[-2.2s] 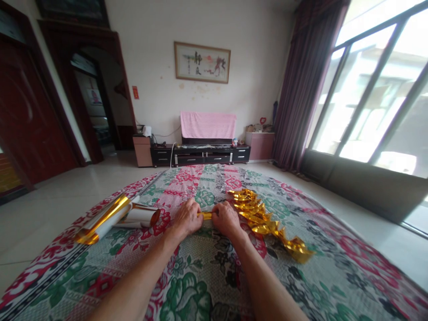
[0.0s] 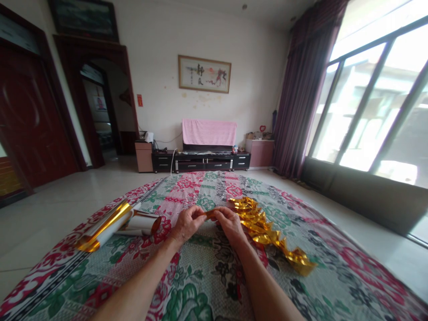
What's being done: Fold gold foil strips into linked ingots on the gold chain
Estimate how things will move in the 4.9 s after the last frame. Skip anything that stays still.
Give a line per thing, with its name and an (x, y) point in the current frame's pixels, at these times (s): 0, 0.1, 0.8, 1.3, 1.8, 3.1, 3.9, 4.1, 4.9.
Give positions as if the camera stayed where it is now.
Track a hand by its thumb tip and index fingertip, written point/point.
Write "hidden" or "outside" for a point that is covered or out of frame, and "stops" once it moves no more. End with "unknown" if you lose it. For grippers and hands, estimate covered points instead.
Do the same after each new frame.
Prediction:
gold foil strip: (210, 214) (210, 214) (210, 217) (208, 217) (209, 220) (207, 225) (208, 232) (209, 226) (211, 213)
left hand: (206, 217)/(203, 217) (206, 217)/(203, 218) (207, 218)/(206, 221) (206, 215)/(204, 219) (208, 218)/(207, 221) (209, 223)/(213, 220) (211, 227)/(217, 228) (210, 224)/(214, 220) (205, 215)/(205, 215)
right hand: (215, 211)/(213, 211) (215, 211)/(213, 211) (213, 214)/(209, 215) (214, 210)/(210, 213) (215, 210)/(211, 214) (214, 212)/(210, 213) (210, 214)/(209, 221) (212, 211)/(211, 218) (217, 206)/(214, 206)

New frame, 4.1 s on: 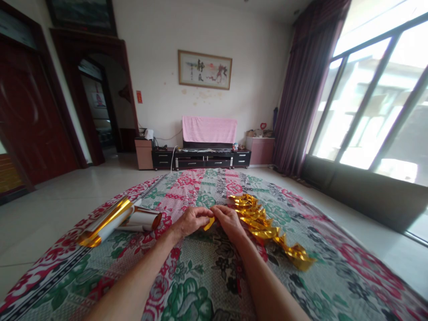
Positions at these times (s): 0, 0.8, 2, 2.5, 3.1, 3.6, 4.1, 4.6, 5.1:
gold foil strip: (209, 223) (211, 210) (202, 218) (202, 220) (204, 219) (204, 213) (203, 214) (207, 210) (206, 210)
left hand: (211, 221)/(214, 217) (206, 212)/(205, 212) (198, 208)/(199, 212) (200, 210)/(200, 214) (202, 207)/(203, 207) (206, 210)/(203, 213) (202, 206)/(201, 209) (206, 209)/(205, 215) (209, 212)/(205, 219)
right hand: (213, 208)/(211, 215) (217, 203)/(214, 203) (208, 218)/(201, 218) (205, 215)/(205, 224) (207, 214)/(206, 223) (208, 211)/(205, 217) (208, 212)/(206, 221) (211, 209)/(207, 215) (211, 209)/(208, 214)

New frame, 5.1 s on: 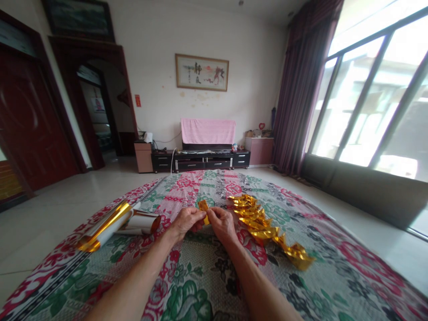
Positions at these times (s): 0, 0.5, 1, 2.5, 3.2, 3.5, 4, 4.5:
left hand: (208, 213)/(204, 220) (210, 220)/(205, 226) (205, 212)/(201, 220) (197, 211)/(199, 203) (195, 211)/(200, 203) (196, 214)/(201, 206) (199, 209)/(201, 208) (198, 208)/(200, 207)
right hand: (210, 210)/(207, 215) (211, 209)/(208, 215) (209, 210)/(206, 217) (210, 210)/(211, 202) (211, 209)/(211, 202) (211, 209)/(212, 203) (214, 208)/(214, 202) (208, 217)/(204, 212)

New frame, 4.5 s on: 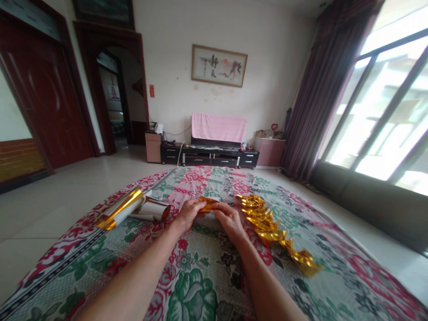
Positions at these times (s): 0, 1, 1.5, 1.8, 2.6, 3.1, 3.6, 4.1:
gold foil strip: (209, 204) (216, 198) (213, 203) stops
right hand: (216, 212)/(212, 207) (222, 205)/(218, 204) (219, 208)/(214, 206) (217, 208)/(215, 205) (219, 207)/(219, 207) (220, 206)/(222, 203) stops

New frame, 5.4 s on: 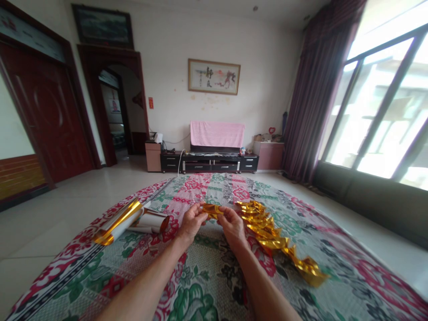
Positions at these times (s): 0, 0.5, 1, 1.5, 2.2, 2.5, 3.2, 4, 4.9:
right hand: (218, 214)/(219, 210) (217, 215)/(219, 209) (216, 217)/(218, 208) (218, 217)/(219, 208) (219, 217)/(218, 210) (219, 217)/(218, 209) (219, 217)/(219, 209) (222, 222)/(217, 215) (220, 223)/(213, 224)

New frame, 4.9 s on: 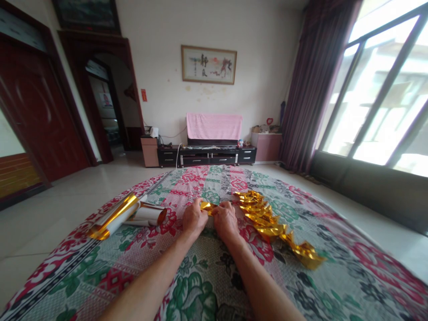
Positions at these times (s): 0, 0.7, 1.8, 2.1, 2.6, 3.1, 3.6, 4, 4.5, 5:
gold foil strip: (209, 208) (211, 210) (209, 210) (210, 211) (210, 210) (211, 211) (208, 210) (209, 210) (208, 203) (204, 200)
left hand: (201, 211)/(202, 200) (202, 212)/(203, 207) (200, 212)/(202, 212) (199, 212)/(204, 212) (198, 211)/(204, 212) (205, 213)/(203, 212) (195, 212)/(198, 202) (196, 210)/(201, 203) (197, 199)/(199, 199) (196, 198)/(197, 196)
right hand: (218, 214)/(211, 215) (218, 214)/(212, 215) (220, 213)/(217, 214) (220, 213)/(216, 214) (220, 213)/(217, 213) (219, 213)/(216, 213) (220, 213)/(217, 213) (220, 214)/(220, 204) (221, 198)/(218, 199) (226, 194)/(218, 201)

